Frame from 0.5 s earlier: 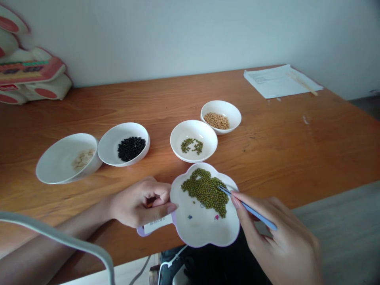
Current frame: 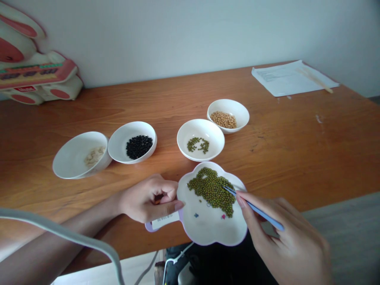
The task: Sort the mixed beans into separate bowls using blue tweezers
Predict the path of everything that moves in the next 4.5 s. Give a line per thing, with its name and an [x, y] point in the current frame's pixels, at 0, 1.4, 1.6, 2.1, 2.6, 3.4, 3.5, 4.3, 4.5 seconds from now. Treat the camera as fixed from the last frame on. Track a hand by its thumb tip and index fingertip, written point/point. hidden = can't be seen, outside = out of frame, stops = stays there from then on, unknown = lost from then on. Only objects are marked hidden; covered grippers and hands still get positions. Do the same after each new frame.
blue tweezers: [254, 208] [268, 197] [247, 173] [255, 211] [255, 214] [265, 212] [265, 199] [253, 211] [250, 209]
right hand: [242, 204]/[238, 196] [242, 187]/[242, 180] [233, 171]/[234, 163] [243, 209]/[240, 199] [243, 212]/[238, 201] [245, 204]/[240, 196] [243, 192]/[240, 184] [239, 207]/[235, 198] [239, 207]/[235, 198]

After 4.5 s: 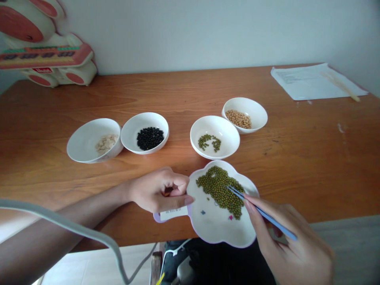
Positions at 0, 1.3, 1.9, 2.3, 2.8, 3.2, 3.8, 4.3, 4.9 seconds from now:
blue tweezers: [262, 213] [276, 224] [269, 220] [269, 219] [274, 219] [270, 219] [275, 193] [261, 217] [248, 206]
right hand: [249, 209]/[246, 200] [258, 216]/[255, 207] [254, 216]/[249, 204] [253, 214]/[249, 203] [258, 213]/[253, 202] [254, 215]/[250, 202] [253, 188]/[253, 180] [245, 210]/[243, 201] [237, 202]/[234, 192]

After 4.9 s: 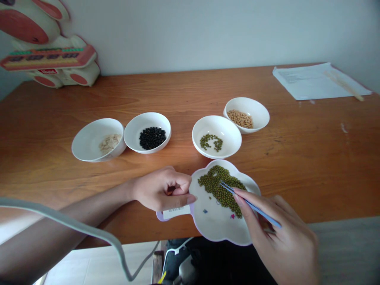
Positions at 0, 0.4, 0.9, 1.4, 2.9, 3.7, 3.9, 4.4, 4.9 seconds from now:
blue tweezers: [251, 205] [250, 203] [253, 205] [272, 181] [271, 176] [253, 200] stops
right hand: [239, 202]/[236, 191] [239, 200]/[236, 190] [243, 202]/[240, 193] [248, 176]/[249, 166] [251, 174]/[251, 164] [242, 199]/[240, 188] stops

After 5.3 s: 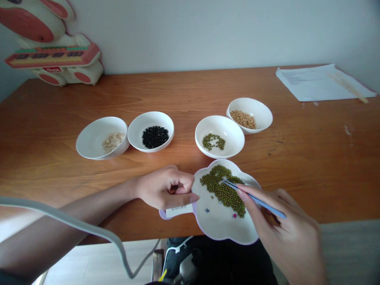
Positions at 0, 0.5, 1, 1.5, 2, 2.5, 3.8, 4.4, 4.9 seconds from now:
blue tweezers: [254, 199] [255, 198] [254, 195] [268, 193] [268, 194] [255, 193] [256, 197] [272, 182] [262, 201]
right hand: [243, 197]/[239, 187] [242, 195]/[240, 185] [241, 192]/[237, 182] [250, 187]/[247, 178] [252, 191]/[251, 181] [244, 192]/[241, 183] [245, 195]/[243, 186] [253, 178]/[255, 168] [250, 199]/[247, 188]

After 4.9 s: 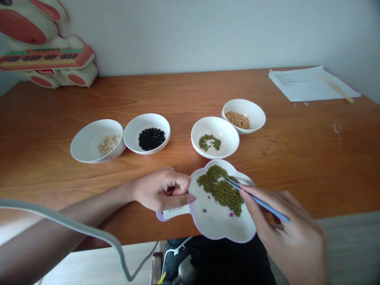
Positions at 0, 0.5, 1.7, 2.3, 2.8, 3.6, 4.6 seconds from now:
blue tweezers: [256, 199] [252, 195] [269, 179] [254, 196] [254, 197] [274, 184] [261, 204]
right hand: [245, 198]/[242, 187] [241, 194]/[238, 184] [250, 176]/[252, 166] [245, 195]/[241, 185] [244, 195]/[241, 187] [254, 181]/[254, 172] [250, 203]/[247, 194]

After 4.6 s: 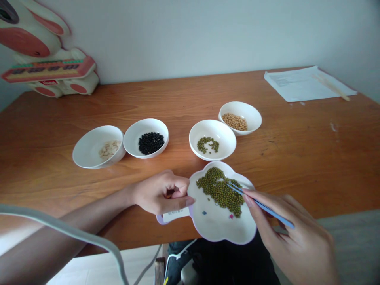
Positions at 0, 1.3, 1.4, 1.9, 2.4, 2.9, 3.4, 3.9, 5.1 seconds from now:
blue tweezers: [259, 204] [273, 208] [282, 202] [276, 198] [263, 205] [261, 204] [274, 179] [259, 208] [251, 199]
right hand: [248, 204]/[245, 195] [257, 203]/[252, 194] [258, 194]/[256, 185] [257, 194]/[255, 186] [250, 203]/[248, 196] [251, 203]/[247, 194] [253, 177]/[255, 166] [247, 204]/[244, 195] [242, 197]/[238, 187]

